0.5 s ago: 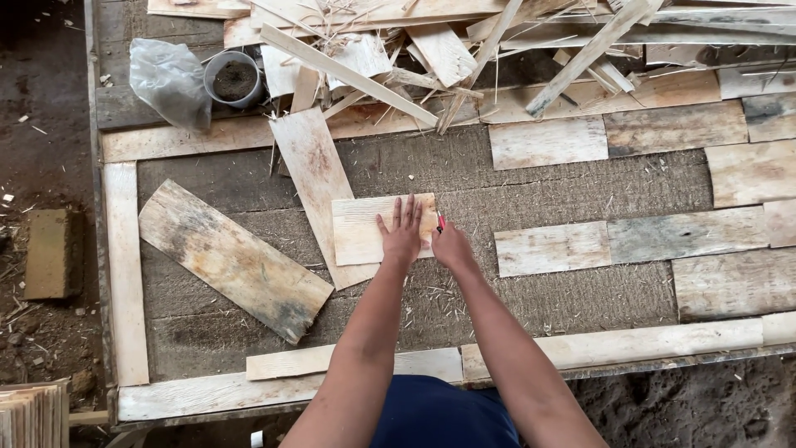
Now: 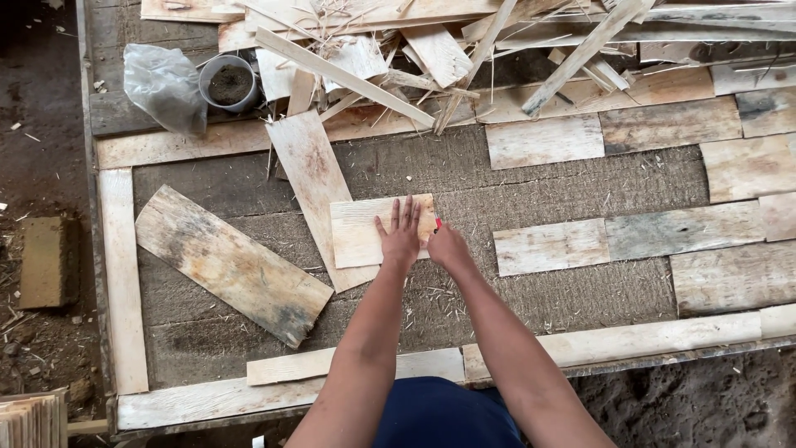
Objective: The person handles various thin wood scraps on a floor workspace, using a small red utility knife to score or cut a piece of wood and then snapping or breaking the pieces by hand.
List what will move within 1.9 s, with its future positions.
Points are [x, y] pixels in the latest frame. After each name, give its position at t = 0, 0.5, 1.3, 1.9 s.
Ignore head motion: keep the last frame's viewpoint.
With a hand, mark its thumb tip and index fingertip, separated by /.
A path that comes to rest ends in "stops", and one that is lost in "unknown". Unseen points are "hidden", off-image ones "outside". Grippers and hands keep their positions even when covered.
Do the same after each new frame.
small red utility knife: [439, 224] [443, 245] [440, 222] [440, 237]
right hand: [424, 241]/[437, 240] [426, 263]/[438, 264] [424, 239]/[435, 242] [427, 255]/[436, 258]

